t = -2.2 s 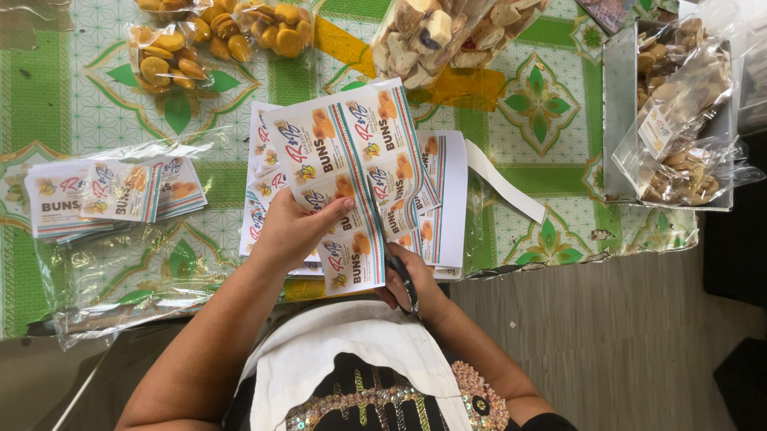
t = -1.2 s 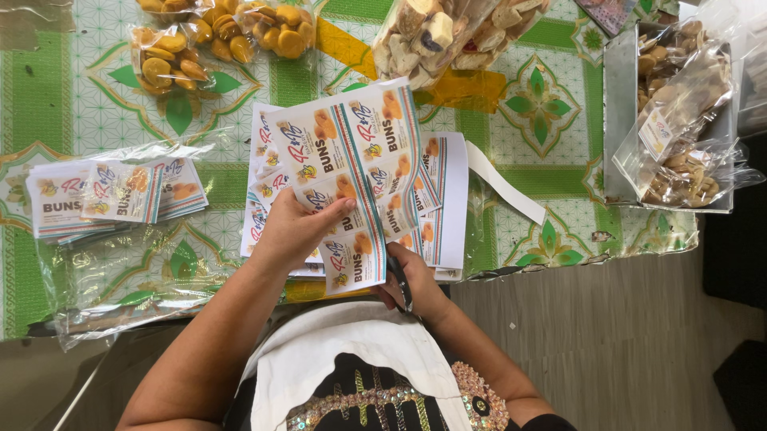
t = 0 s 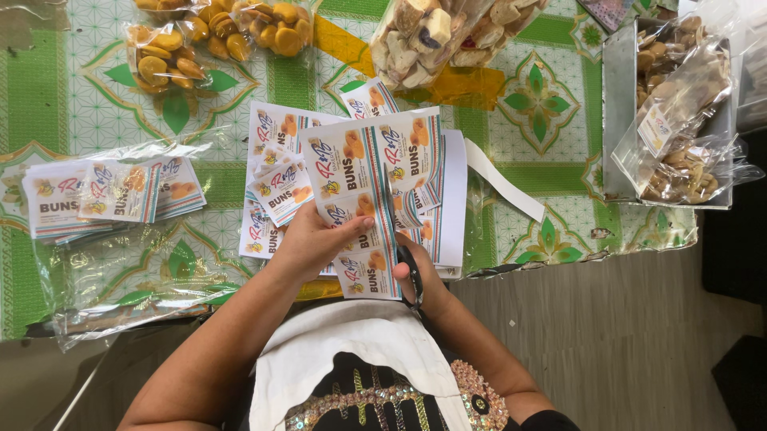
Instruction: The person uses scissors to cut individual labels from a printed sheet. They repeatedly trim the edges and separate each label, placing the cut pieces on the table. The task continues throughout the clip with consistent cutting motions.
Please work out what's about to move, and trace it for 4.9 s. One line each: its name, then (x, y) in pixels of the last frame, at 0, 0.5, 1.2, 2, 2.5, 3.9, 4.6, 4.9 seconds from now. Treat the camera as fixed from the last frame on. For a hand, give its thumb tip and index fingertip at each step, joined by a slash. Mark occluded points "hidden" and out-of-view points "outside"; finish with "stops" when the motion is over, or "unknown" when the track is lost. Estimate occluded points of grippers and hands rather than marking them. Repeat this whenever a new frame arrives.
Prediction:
black-handled scissors: (400, 247) (399, 243) (400, 243) (405, 239) (410, 236) (413, 235) (417, 224) (464, 206)
printed BUNS label sheet: (372, 195) (371, 194) (374, 200) (382, 215) (385, 221) (383, 229) (358, 225) (385, 244)
left hand: (368, 223)/(369, 207) (369, 221)/(370, 208) (370, 225)/(373, 216) (380, 236)/(380, 227) (385, 246)/(385, 233) (389, 251)/(388, 236) (372, 239)/(371, 227) (367, 279)/(369, 251)
right hand: (405, 269)/(371, 231) (404, 266)/(372, 241) (405, 267)/(376, 232) (406, 263)/(378, 235) (411, 260)/(386, 229) (411, 255)/(382, 233) (433, 245)/(407, 236) (417, 224)/(438, 210)

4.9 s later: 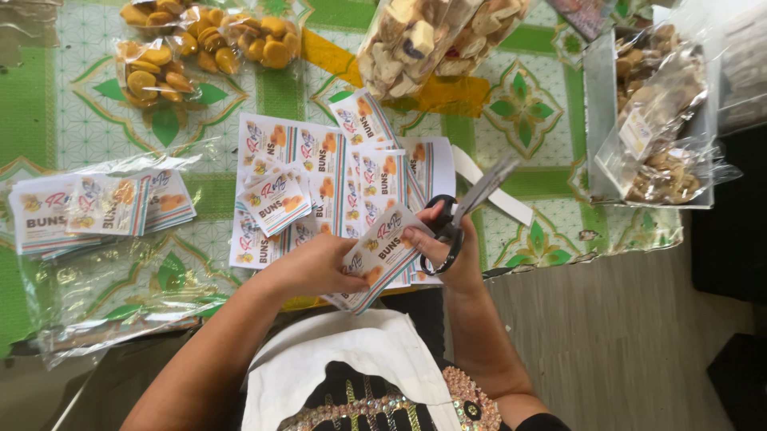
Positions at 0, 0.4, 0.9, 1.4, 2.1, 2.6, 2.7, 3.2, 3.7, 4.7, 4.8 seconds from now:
black-handled scissors: (455, 215) (488, 225) (423, 245) (395, 248) (399, 243) (400, 243) (399, 243) (398, 241) (405, 239) stops
printed BUNS label sheet: (379, 254) (360, 217) (318, 164) (349, 185) (352, 189) (354, 188) (354, 187) (354, 188) (366, 201) (368, 210) (368, 211)
left hand: (362, 289)/(364, 261) (305, 210)/(299, 195) (261, 193)/(259, 177) (294, 209)/(294, 194) (303, 217)/(301, 200) (302, 217)/(300, 197) (302, 216)/(301, 196) (302, 217)/(300, 196) (312, 229)/(309, 209) (318, 234)/(317, 216) (317, 234)/(315, 218)
right hand: (410, 234)/(430, 220) (433, 222)/(454, 220) (442, 278)/(401, 253) (415, 284)/(377, 264) (413, 273)/(380, 258) (406, 262)/(386, 263) (402, 256)/(389, 265) (405, 270)/(388, 263) (417, 273)/(388, 261) (413, 270)/(392, 260) (411, 267)/(393, 260)

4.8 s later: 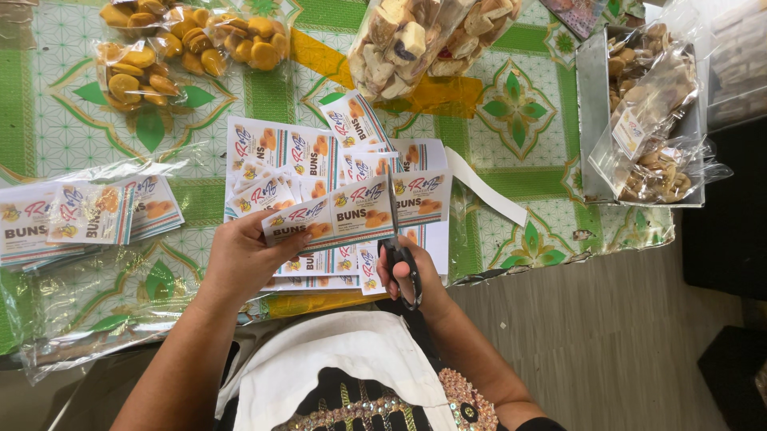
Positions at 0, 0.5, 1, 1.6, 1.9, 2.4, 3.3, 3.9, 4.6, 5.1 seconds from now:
black-handled scissors: (397, 239) (387, 238) (359, 257) (359, 252) (359, 250) (360, 249) (371, 248) (370, 247) (362, 247) (426, 209)
printed BUNS label sheet: (357, 212) (326, 216) (291, 173) (333, 198) (336, 198) (336, 196) (349, 216) (329, 222) (323, 218) (339, 200)
left hand: (305, 237)/(303, 221) (302, 237)/(299, 225) (278, 205)/(271, 187) (319, 219)/(313, 205) (323, 221)/(318, 206) (323, 222)/(317, 206) (343, 240)/(341, 222) (342, 238)/(341, 222) (335, 231)/(330, 211) (329, 198)/(326, 193)
right hand: (402, 268)/(384, 260) (390, 260)/(378, 266) (387, 294)/(349, 278) (381, 289)/(348, 274) (382, 290)/(350, 275) (376, 288)/(356, 278) (383, 282)/(358, 272) (379, 279)/(361, 272) (367, 264)/(363, 277) (429, 232)/(409, 223)

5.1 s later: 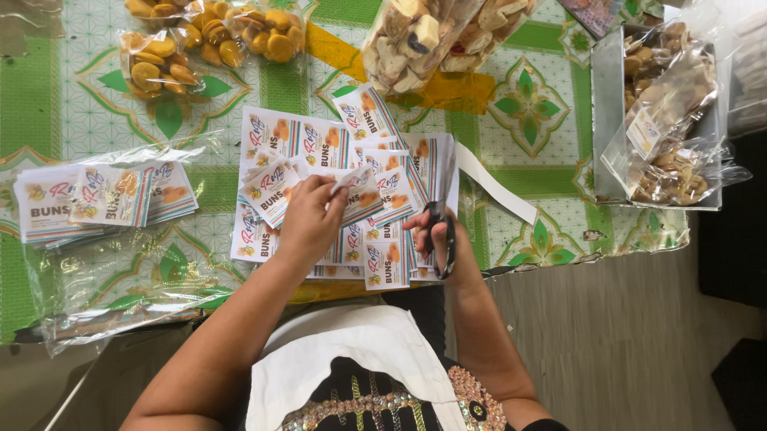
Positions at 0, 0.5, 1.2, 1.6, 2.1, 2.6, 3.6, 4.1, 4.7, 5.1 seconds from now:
black-handled scissors: (441, 208) (436, 207) (431, 200) (452, 204) (448, 210) (465, 206) (491, 208) (403, 248) (407, 244) (406, 241)
printed BUNS label sheet: (356, 195) (372, 200) (388, 200) (354, 199) (278, 177) stops
strip of BUNS labels: (386, 239) (386, 239) (386, 239) (386, 239) (386, 239) (401, 222) (386, 189) (364, 191) (374, 196) (374, 194)
left hand: (345, 194)/(342, 189) (355, 203)/(343, 165) (365, 200)/(365, 172) (339, 193)/(337, 176) (370, 174)/(356, 137) (389, 183)/(390, 155) (305, 202)/(307, 189) (291, 209)/(292, 193) (301, 218)/(303, 202) (302, 223)/(302, 203)
right hand: (444, 230)/(424, 222) (433, 205)/(427, 212) (422, 208)/(415, 210) (452, 221)/(432, 216) (445, 229)/(429, 222) (430, 223)/(445, 213) (487, 232)/(465, 213) (419, 287)/(385, 266) (420, 281)/(386, 258) (420, 279)/(389, 263)

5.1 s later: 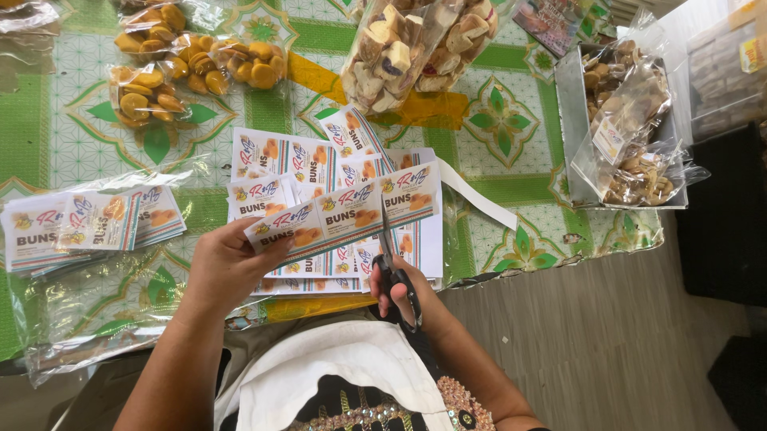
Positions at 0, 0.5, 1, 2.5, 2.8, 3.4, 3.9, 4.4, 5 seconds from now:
black-handled scissors: (389, 255) (388, 254) (392, 258) (366, 272) (367, 271) (368, 271) (366, 269) (366, 266) (372, 265)
strip of BUNS labels: (344, 211) (342, 210) (353, 227) (346, 212) (349, 216) (351, 217) (350, 216) (349, 214) (360, 235)
left hand: (287, 244)/(287, 225) (285, 242)/(287, 221) (296, 252)/(299, 235) (323, 233)/(317, 217) (325, 238)/(319, 219) (327, 240)/(322, 222) (327, 240)/(322, 227) (329, 240)/(323, 229) (340, 256)/(340, 238)
right hand: (404, 291)/(375, 278) (390, 277)/(379, 281) (400, 289)/(376, 283) (389, 306)/(354, 294) (390, 305)/(356, 293) (390, 306)/(356, 294) (385, 301)/(361, 299) (375, 303)/(363, 301) (382, 300)/(363, 294)

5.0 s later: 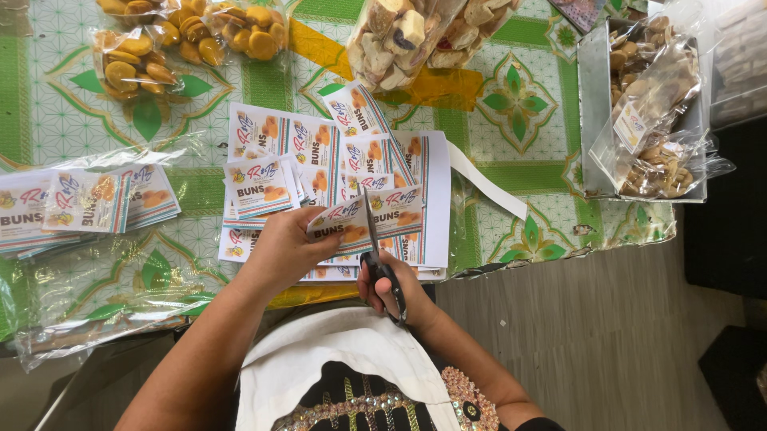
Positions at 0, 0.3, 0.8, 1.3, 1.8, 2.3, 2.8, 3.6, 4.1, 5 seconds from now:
black-handled scissors: (375, 249) (375, 249) (374, 246) (405, 237) (416, 239) (418, 235) (414, 235) (501, 216) (515, 236) (397, 249)
strip of BUNS labels: (364, 218) (365, 218) (341, 218) (355, 196) (369, 207) (315, 190) (273, 185) stops
strip of BUNS labels: (369, 168) (369, 168) (369, 168) (369, 168) (369, 168) (369, 168) (369, 168) (395, 233) (394, 216) (359, 192)
left hand: (342, 238)/(342, 219) (344, 238)/(344, 224) (345, 232)/(341, 215) (349, 201)/(343, 193) (364, 221)/(355, 176) (304, 201)/(294, 170) (368, 184)/(348, 129) (400, 235)/(400, 204) (336, 225)/(339, 205) (302, 209)/(291, 193)
right hand: (385, 285)/(364, 278) (383, 283)/(366, 279) (382, 269)/(364, 280) (431, 248)/(389, 259) (438, 255)/(398, 261) (436, 251)/(399, 259) (433, 259)/(396, 256) (447, 216)/(472, 209) (471, 220)/(485, 219) (413, 285)/(373, 265)

